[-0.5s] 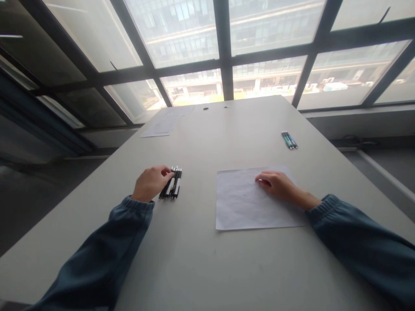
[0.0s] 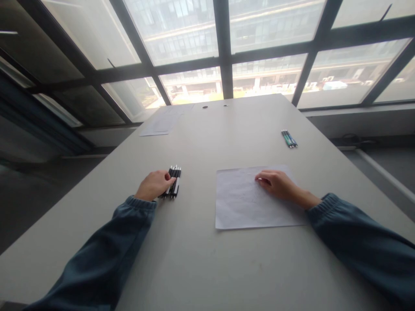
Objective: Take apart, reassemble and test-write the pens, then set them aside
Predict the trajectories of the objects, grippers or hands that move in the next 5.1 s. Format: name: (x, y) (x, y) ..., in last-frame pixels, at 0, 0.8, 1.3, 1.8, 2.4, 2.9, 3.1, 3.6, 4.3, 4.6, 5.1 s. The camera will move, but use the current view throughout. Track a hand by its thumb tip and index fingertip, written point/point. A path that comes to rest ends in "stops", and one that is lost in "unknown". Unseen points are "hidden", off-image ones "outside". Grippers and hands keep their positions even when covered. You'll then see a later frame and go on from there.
black and white pen: hidden (177, 170) (243, 171) (253, 171) stops
left hand: (176, 179)/(169, 184) (181, 173)/(176, 178) (247, 171)/(244, 175) (244, 175)/(240, 170) (237, 175)/(236, 172) stops
right hand: (261, 180)/(256, 183) (262, 181)/(256, 182) (261, 175)/(256, 174) (267, 173)/(264, 171) (269, 173)/(271, 174) (271, 172)/(271, 169) stops

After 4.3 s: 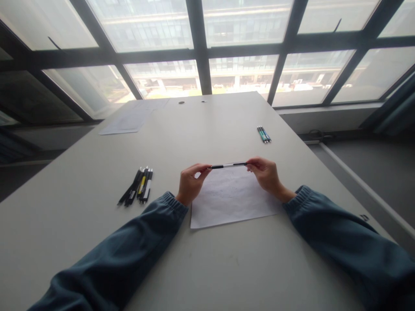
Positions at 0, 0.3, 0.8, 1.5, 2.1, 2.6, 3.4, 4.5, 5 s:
left hand: (211, 170)/(212, 167) (211, 170)/(211, 167) (211, 170)/(211, 167) (211, 170)/(211, 168) (212, 171)/(211, 170) (211, 168)/(211, 171) (211, 168)/(211, 173) stops

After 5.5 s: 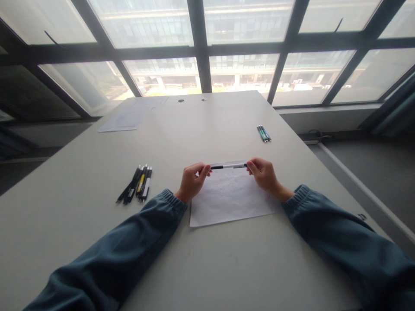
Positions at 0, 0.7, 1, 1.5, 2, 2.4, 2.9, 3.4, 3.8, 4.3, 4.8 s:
left hand: (210, 166)/(210, 176) (210, 166)/(210, 177) (210, 166)/(210, 178) (209, 165)/(209, 178) (209, 165)/(209, 178) (209, 166)/(209, 179) (208, 166)/(208, 180) (209, 166)/(209, 179) (209, 166)/(210, 177) (214, 171)/(213, 166) (215, 173)/(214, 173)

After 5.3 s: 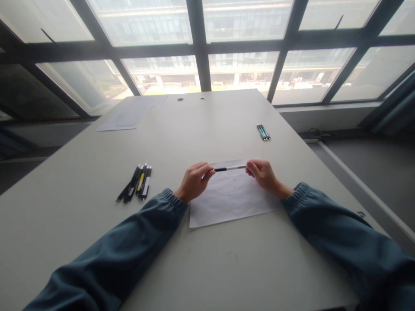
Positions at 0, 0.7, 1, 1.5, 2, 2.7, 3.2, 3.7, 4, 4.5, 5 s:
left hand: (215, 172)/(213, 175) (211, 170)/(211, 178) (215, 170)/(212, 160) (212, 167)/(212, 167) (212, 168)/(209, 175) (212, 168)/(209, 179) (213, 168)/(210, 179) (210, 167)/(216, 167) stops
right hand: (248, 162)/(249, 175) (244, 165)/(246, 173) (247, 162)/(246, 170) (247, 163)/(247, 171) (245, 165)/(242, 164) (244, 166)/(241, 163) (241, 168)/(241, 166) stops

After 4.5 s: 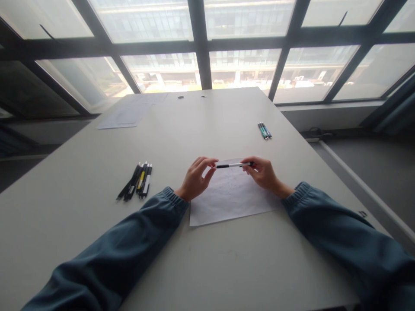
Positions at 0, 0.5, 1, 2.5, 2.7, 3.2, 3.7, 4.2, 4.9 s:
black and white pen: (233, 165) (233, 166) (235, 165) (255, 150) (244, 153) (236, 161) (235, 166) stops
thin pen refill: hidden hidden hidden (219, 155) (224, 161) (228, 163) (229, 164) (230, 163) (239, 161)
left hand: (215, 169)/(218, 163) (214, 167)/(218, 164) (217, 169)/(219, 167) (204, 159)/(205, 160) (208, 162)/(210, 163) (212, 165)/(213, 166) stops
right hand: (242, 167)/(241, 165) (242, 168)/(240, 165) (244, 166)/(243, 164) (262, 151)/(261, 151) (251, 155)/(250, 153) (243, 161)/(244, 161) (242, 168)/(243, 168) (245, 171)/(239, 157) (245, 163)/(243, 166)

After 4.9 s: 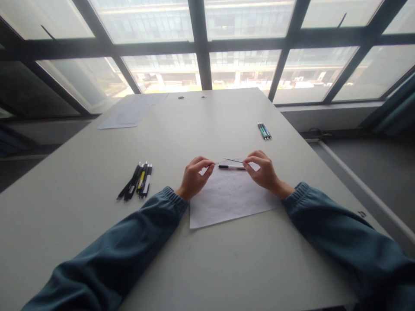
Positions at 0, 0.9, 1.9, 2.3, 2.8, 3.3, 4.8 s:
thin pen refill: (239, 162) (231, 173) (232, 170) stops
left hand: (214, 166)/(215, 167) (218, 172)/(217, 169) (212, 170)/(214, 167) (214, 170)/(216, 166) (216, 173)/(216, 176) (218, 174)/(215, 176) (218, 169)/(219, 170)
right hand: (245, 163)/(243, 167) (240, 172)/(240, 175) (239, 173)/(238, 170) (240, 170)/(240, 168) (242, 167)/(242, 170) stops

